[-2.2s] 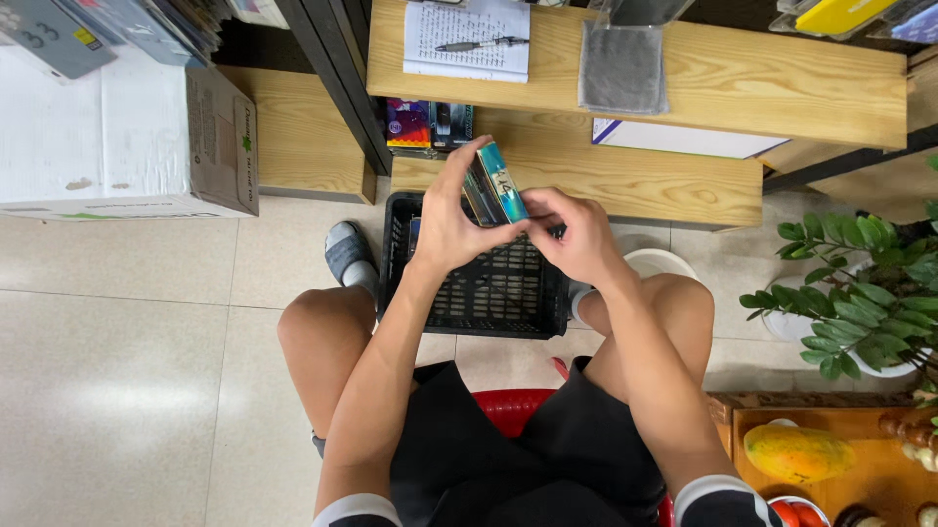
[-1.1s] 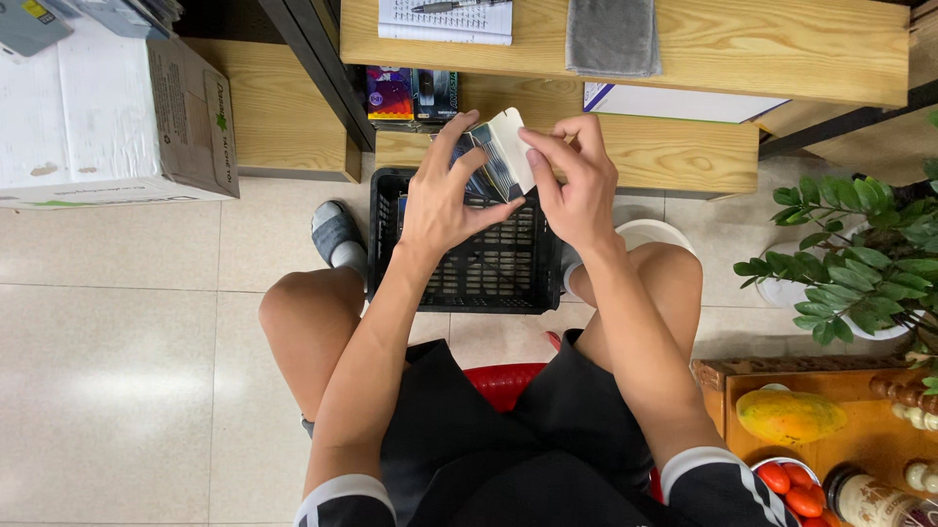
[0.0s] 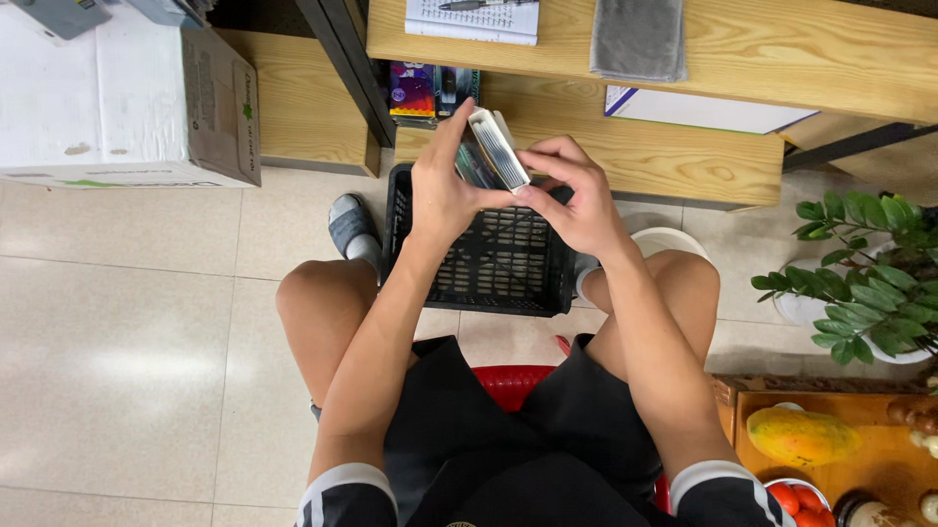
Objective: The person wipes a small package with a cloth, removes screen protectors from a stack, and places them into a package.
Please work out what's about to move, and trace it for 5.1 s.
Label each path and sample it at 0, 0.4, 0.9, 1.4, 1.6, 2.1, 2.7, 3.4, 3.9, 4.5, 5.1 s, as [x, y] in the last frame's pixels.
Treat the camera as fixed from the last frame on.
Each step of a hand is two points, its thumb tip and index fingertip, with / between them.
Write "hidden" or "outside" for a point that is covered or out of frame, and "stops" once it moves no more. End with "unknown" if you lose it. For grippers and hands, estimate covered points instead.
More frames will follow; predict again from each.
teal printed screen protector box: [491, 152] [492, 160] [498, 201] [518, 179] [534, 125] [501, 142] [381, 120] [476, 242] [436, 231] [427, 220] [427, 220]
stack of sleeved screen protectors: hidden hidden hidden hidden hidden hidden [549, 138] [609, 102] [580, 119] [534, 215] [511, 165]
left hand: [527, 195]/[470, 99] [527, 200]/[476, 104] [526, 225]/[514, 131] [499, 147]/[466, 105] [473, 131]/[408, 105] [540, 190]/[500, 89] [293, 140]/[364, 59] [483, 232]/[460, 220] [419, 206]/[397, 200] [538, 201]/[544, 222] [530, 150]/[533, 158]
right hand: [517, 190]/[518, 152] [540, 172]/[515, 158] [523, 200]/[506, 161] [544, 166]/[560, 155] [587, 134]/[598, 125] [556, 155]/[539, 158] [600, 124]/[597, 117] [671, 110]/[664, 100] [638, 114]/[633, 101] [543, 184]/[538, 134] [582, 133]/[588, 86]

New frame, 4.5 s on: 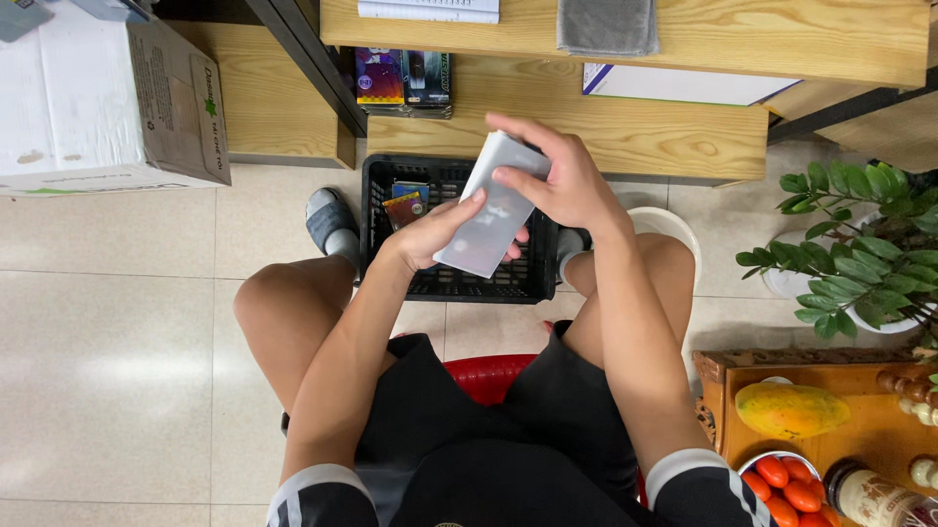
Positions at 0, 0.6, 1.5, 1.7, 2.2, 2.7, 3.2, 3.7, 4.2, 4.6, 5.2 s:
stack of sleeved screen protectors: [492, 205] [457, 153] [444, 114] [447, 110] [451, 103] [450, 94] [448, 91] [448, 91] [440, 112] [400, 135] [398, 147]
left hand: [494, 190]/[508, 211] [479, 138]/[490, 145] [436, 112]/[449, 126] [441, 113]/[446, 121] [432, 107]/[438, 124] [414, 102]/[441, 116] [406, 107]/[439, 123] [385, 110]/[428, 106] [472, 148]/[403, 75] [436, 130]/[378, 79] [470, 157]/[409, 103]
right hand: [498, 172]/[488, 121] [532, 117]/[537, 66] [481, 153]/[492, 152] [489, 150]/[498, 150] [491, 145]/[494, 145] [496, 137]/[495, 140] [500, 137]/[494, 141] [495, 140]/[490, 143] [458, 162]/[473, 141] [481, 156]/[466, 130] [503, 148]/[452, 122]

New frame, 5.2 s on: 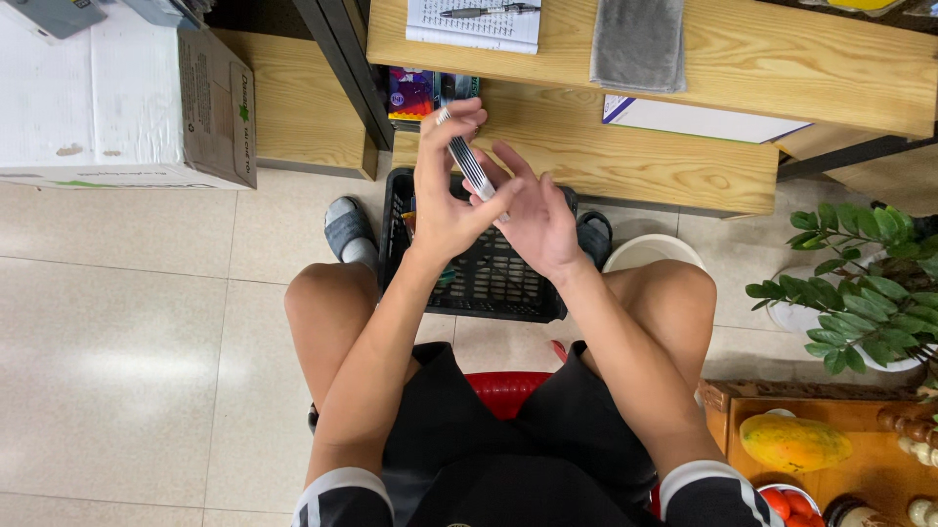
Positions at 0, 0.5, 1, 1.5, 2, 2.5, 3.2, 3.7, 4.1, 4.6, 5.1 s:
stack of sleeved screen protectors: [469, 165] [383, 139] [391, 218] [446, 248] stops
translucent white sleeve: hidden hidden hidden [432, 223] [446, 156] [510, 201] [526, 238] [489, 175] [464, 121] [464, 109] [464, 103]
Weva printed glass screen protector: hidden hidden hidden hidden [446, 156] [510, 201] [583, 134] [612, 106] [514, 158] [512, 148] [516, 147]
left hand: [522, 178]/[473, 123] [488, 156]/[404, 98] [560, 225]/[544, 180] [528, 221]/[511, 168] [457, 138]/[447, 144] [523, 194]/[506, 201] [542, 232]/[556, 224] [503, 146]/[497, 141] [467, 134]/[469, 113] [480, 132]/[481, 138] [479, 127]/[478, 144]
right hand: [548, 171]/[497, 142] [469, 213]/[485, 218] [436, 249]/[448, 264] [440, 237]/[449, 257] [471, 196]/[469, 201] [538, 153]/[535, 159] [591, 187]/[547, 135] [655, 107]/[586, 83] [549, 154]/[499, 157] [547, 144]/[490, 151] [548, 151]/[491, 149]

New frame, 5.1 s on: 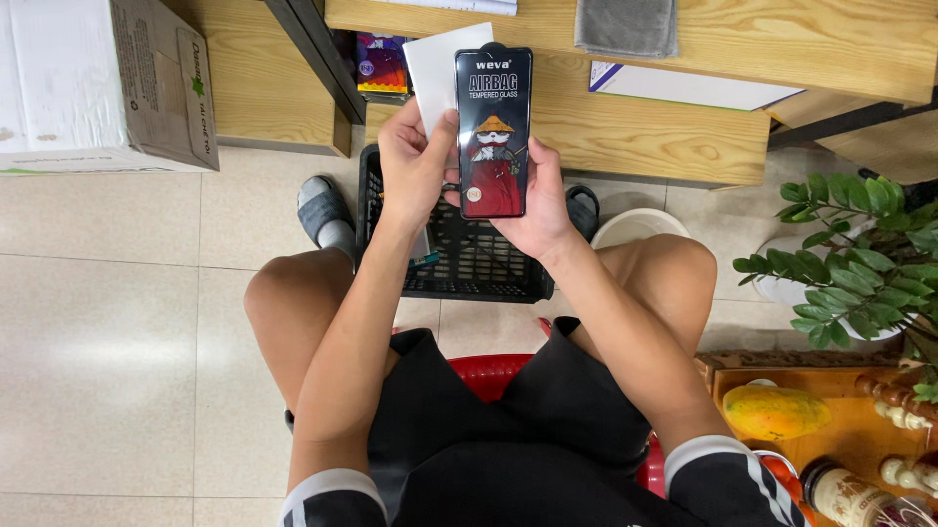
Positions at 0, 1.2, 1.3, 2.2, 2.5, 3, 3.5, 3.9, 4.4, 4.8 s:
translucent white sleeve: [435, 83] [432, 89] [443, 94] [424, 100] [421, 97] [424, 96] [426, 97] [460, 148] [486, 155] [524, 178]
Weva printed glass screen protector: [494, 132] [495, 136] [506, 137] [471, 113] [472, 109] [477, 113] [478, 114] [504, 112] [612, 78] [646, 72]
left hand: [452, 110]/[453, 130] [454, 116]/[452, 124] [462, 112]/[463, 109] [446, 118]/[452, 102] [443, 114]/[449, 98] [447, 117]/[453, 101] [451, 119]/[454, 107] [484, 134]/[466, 118] [485, 139]/[475, 163] [514, 172]/[466, 189]
right hand: [528, 136]/[468, 134] [535, 147]/[480, 137] [544, 151]/[493, 133] [509, 144]/[512, 112] [507, 149]/[511, 115] [506, 153]/[514, 119] [505, 155]/[513, 125] [486, 159]/[528, 102] [600, 110]/[571, 84] [670, 85]/[591, 64]

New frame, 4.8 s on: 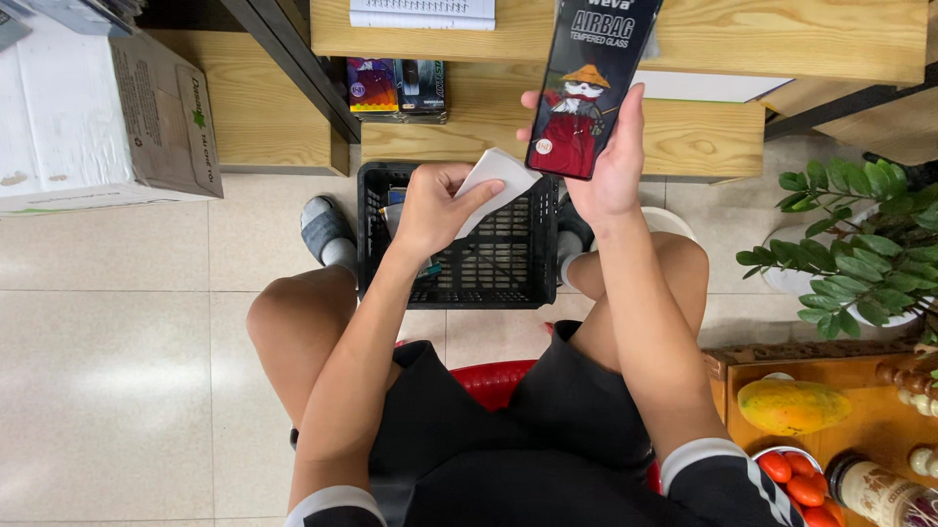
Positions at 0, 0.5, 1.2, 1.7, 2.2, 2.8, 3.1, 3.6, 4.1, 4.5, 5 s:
stack of sleeved screen protectors: [394, 220] [394, 220] [394, 220] [394, 220] [394, 220] [394, 220] [394, 220] [394, 220] [389, 234] [396, 240] [389, 237]
translucent white sleeve: [491, 190] [505, 226] [494, 219] [438, 158] [455, 168] [495, 109] [489, 103] stops
Weva printed glass screen protector: [586, 85] [556, 93] [533, 157] [438, 158] [455, 168] [495, 109] [489, 103] stops
translucent white sleeve: hidden hidden hidden hidden hidden hidden hidden hidden hidden [419, 236] [392, 216]
left hand: [500, 182]/[453, 202] [521, 210]/[515, 226] [515, 197]/[505, 219] [435, 131]/[438, 145] [390, 130]/[379, 104] [533, 243]/[539, 235] [530, 236]/[533, 224] [532, 219]/[536, 215] [535, 224]/[538, 219] [535, 222]/[538, 215] [508, 200]/[510, 185]
right hand: [641, 88]/[564, 73] [598, 103]/[524, 95] [630, 94]/[573, 96] [457, 189]/[462, 164] [464, 201]/[465, 199] [517, 148]/[525, 144] [469, 196]/[468, 198] [416, 261]/[432, 260] [394, 260]/[419, 256] [419, 256]/[429, 260] [416, 227]/[421, 227]

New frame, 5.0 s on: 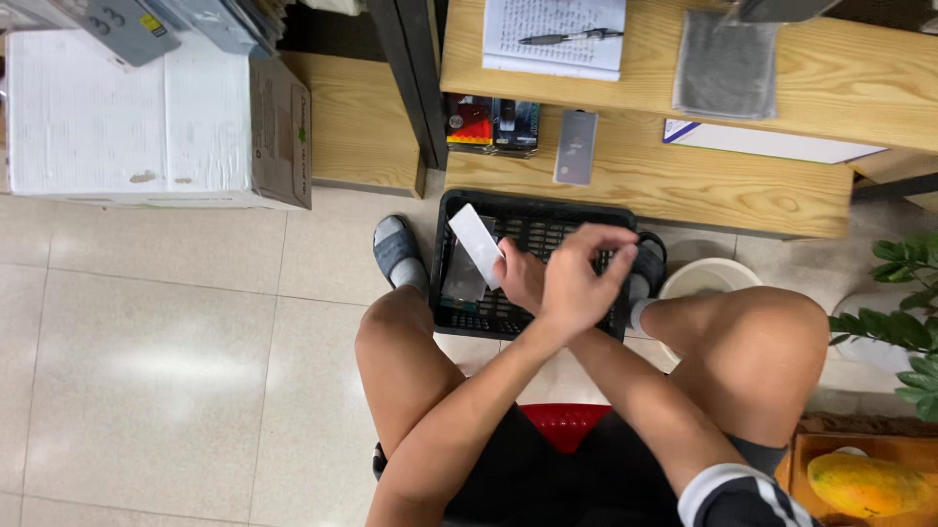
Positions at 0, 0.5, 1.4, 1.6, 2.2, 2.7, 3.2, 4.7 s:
translucent white sleeve: [478, 244] [552, 196] [609, 212] [618, 222] [628, 261] [563, 196] [578, 149] [573, 146]
Weva printed glass screen protector: [478, 244] [552, 196] [637, 182] [649, 193] [728, 166] [688, 181] [613, 201] [609, 203]
left hand: [632, 250]/[636, 236] [602, 195]/[514, 144] [620, 246]/[592, 181] [621, 261]/[605, 191] [656, 285]/[642, 219] [546, 181]/[549, 172] [594, 179]/[593, 165] [583, 180]/[587, 176]
right hand: [501, 258]/[504, 258] [579, 241]/[588, 237] [676, 169]/[658, 175] [671, 168]/[662, 174] [744, 204]/[719, 136] [748, 171]/[662, 154] [652, 191]/[599, 195] [649, 196]/[597, 188]

